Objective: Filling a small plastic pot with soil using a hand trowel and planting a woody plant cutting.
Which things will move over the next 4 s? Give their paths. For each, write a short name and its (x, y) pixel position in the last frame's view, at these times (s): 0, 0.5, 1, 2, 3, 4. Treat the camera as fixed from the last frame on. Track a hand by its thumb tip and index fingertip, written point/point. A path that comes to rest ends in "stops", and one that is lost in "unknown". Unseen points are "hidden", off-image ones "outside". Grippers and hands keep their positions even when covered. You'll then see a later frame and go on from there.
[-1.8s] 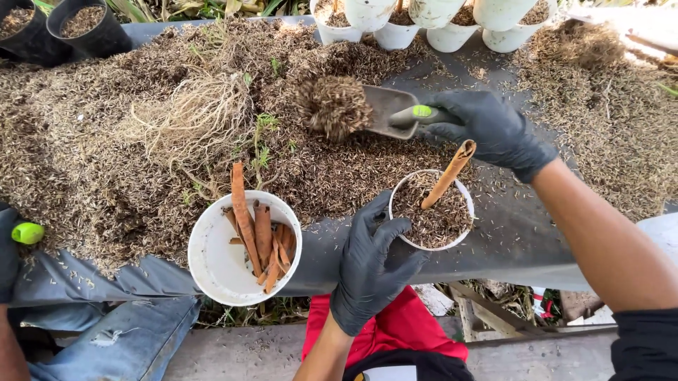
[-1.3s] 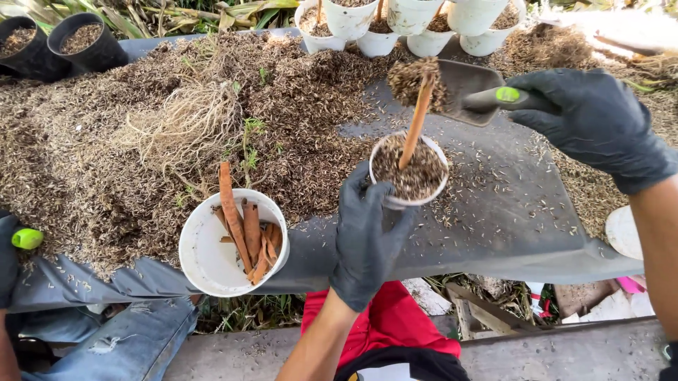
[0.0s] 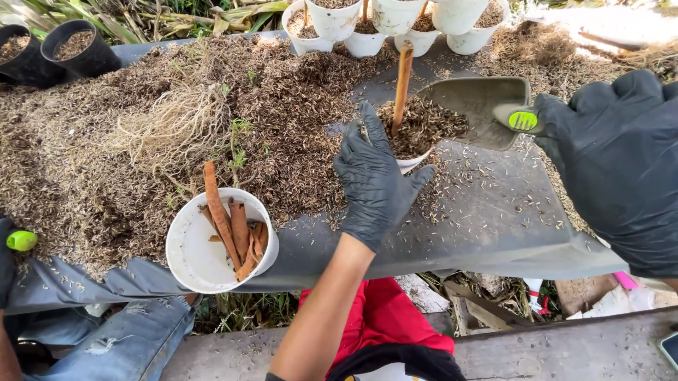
hand trowel with green and grey handle: (500, 115) (508, 125) (504, 124) (500, 105) (452, 67) (478, 112)
small white plastic pot of soil: (408, 143) (407, 143) (401, 141) (400, 140) (397, 141) (408, 129)
woody cinnamon-like cutting: (402, 90) (402, 90) (402, 90) (402, 90) (402, 90) (415, 96)
left hand: (436, 161)/(361, 107) (429, 168)/(369, 100) (420, 163)/(371, 101) (406, 164)/(374, 115) (404, 171)/(343, 123) (428, 158)/(357, 94)
right hand: (532, 126)/(561, 110) (543, 136)/(561, 121) (545, 146)/(540, 99) (548, 126)/(545, 76) (489, 75)/(497, 41) (501, 144)/(512, 109)

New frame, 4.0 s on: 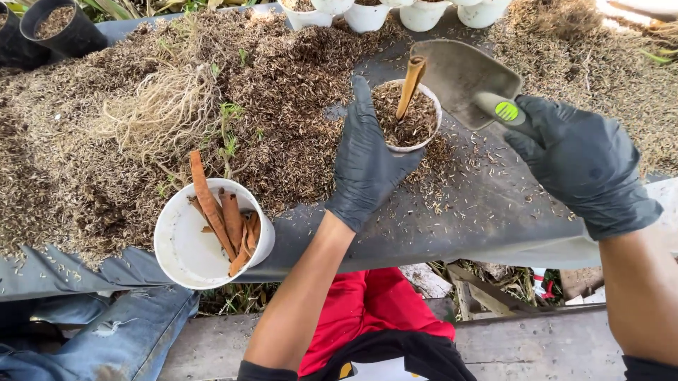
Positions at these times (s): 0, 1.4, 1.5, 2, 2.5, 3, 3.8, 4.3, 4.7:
hand trowel with green and grey handle: (484, 97) (469, 108) (479, 91) (479, 88) (470, 97) (482, 90) (467, 96) (463, 102) (473, 110)
woody cinnamon-like cutting: (409, 88) (397, 80) (396, 76) (401, 64) (393, 69) (388, 70) stops
left hand: (428, 149)/(351, 80) (422, 156)/(361, 86) (414, 154)/(364, 85) (425, 155)/(362, 83) (429, 147)/(359, 74) (414, 152)/(363, 85) (420, 154)/(364, 83) (408, 159)/(364, 91) (395, 163)/(360, 95)
right hand: (508, 133)/(522, 94) (493, 141)/(503, 102) (497, 130)/(506, 98) (500, 121)/(507, 87) (493, 129)/(503, 96) (514, 124)/(520, 88) (511, 125)/(518, 99) (506, 136)/(510, 100) (509, 149)/(513, 111)

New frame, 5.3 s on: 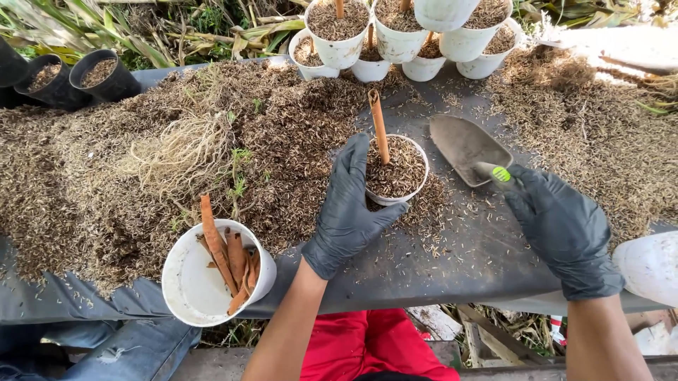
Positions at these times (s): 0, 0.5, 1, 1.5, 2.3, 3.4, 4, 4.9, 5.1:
hand trowel with green and grey handle: (482, 165) (480, 165) (498, 176) stops
small white plastic pot of soil: (395, 169) (399, 170) (398, 179) (394, 183) (401, 184) (390, 172) stops
woody cinnamon-like cutting: (379, 127) (395, 125) (395, 125) (392, 131) stops
left hand: (405, 203)/(364, 135) (411, 197)/(388, 136) (408, 187)/(388, 134) (412, 181)/(390, 128) (398, 172)/(392, 143) (403, 222)/(393, 169) (338, 198)/(362, 169) (409, 204)/(391, 144) (407, 204)/(394, 145)
right hand: (511, 192)/(512, 163) (503, 193)/(504, 162) (405, 152)/(403, 108) (375, 144)/(383, 132) (383, 142)/(394, 135) (402, 218)/(401, 169) (396, 227)/(397, 185) (409, 205)/(397, 161) (405, 209)/(395, 167)

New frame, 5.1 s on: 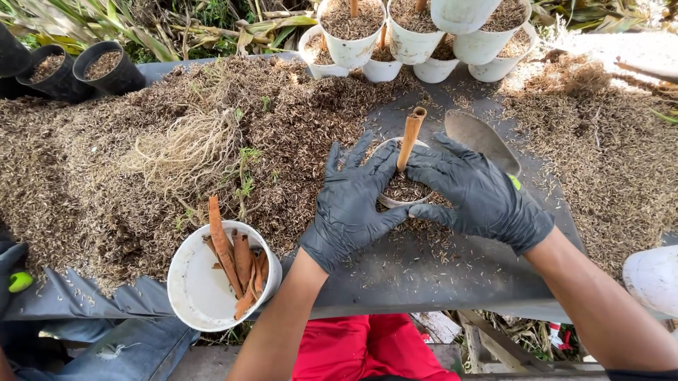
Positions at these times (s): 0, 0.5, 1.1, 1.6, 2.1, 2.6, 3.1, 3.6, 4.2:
left hand: (416, 211)/(404, 150) (411, 211)/(401, 154) (398, 211)/(396, 179) (400, 215)/(397, 192) (401, 214)/(393, 189) (413, 207)/(399, 162) (422, 208)/(402, 148) (418, 210)/(397, 154) (403, 206)/(396, 179)
right hand: (414, 216)/(405, 173) (412, 215)/(406, 171) (411, 221)/(412, 195) (402, 226)/(402, 191) (413, 225)/(413, 183) (412, 219)/(406, 177) (423, 196)/(405, 162) (408, 207)/(399, 169) (415, 216)/(412, 187)

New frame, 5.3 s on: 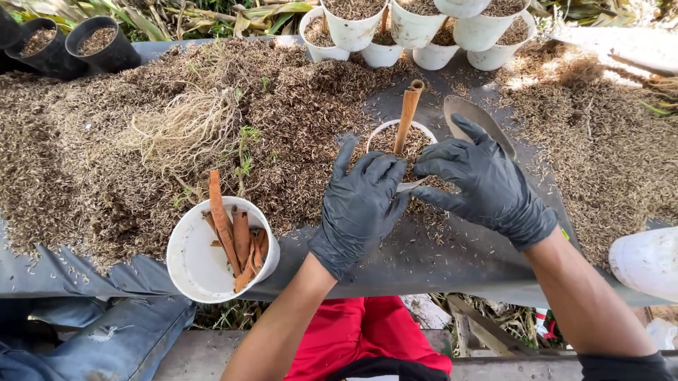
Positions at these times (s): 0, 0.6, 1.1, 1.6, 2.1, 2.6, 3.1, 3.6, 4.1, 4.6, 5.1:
left hand: (411, 184)/(406, 165) (408, 193)/(404, 181) (406, 187)/(397, 178) (407, 181)/(400, 171) (407, 189)/(403, 160) (414, 186)/(404, 155) (417, 190)/(405, 159) (419, 201)/(413, 150) (410, 194)/(407, 151) (417, 185)/(402, 150) (398, 188)/(410, 160)
right hand: (413, 192)/(417, 174) (409, 206)/(411, 180) (412, 201)/(414, 177) (414, 190)/(414, 170) (407, 191)/(403, 157) (419, 188)/(403, 147) (412, 190)/(413, 155) (408, 189)/(407, 148) (412, 189)/(405, 146) (415, 183)/(410, 147) (419, 181)/(412, 152)

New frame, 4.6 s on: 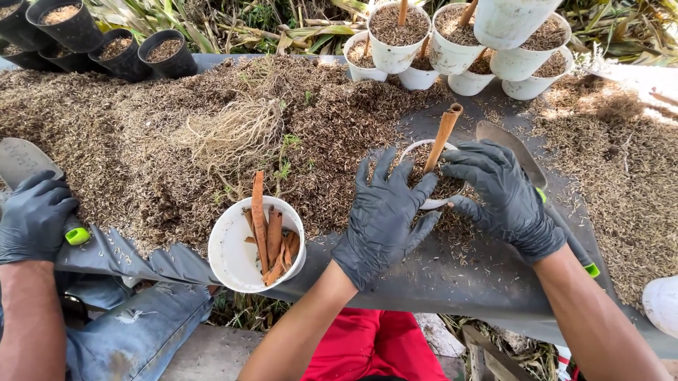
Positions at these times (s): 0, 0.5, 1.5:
left hand: (445, 204)/(433, 169) (426, 206)/(441, 179) (432, 207)/(439, 184)

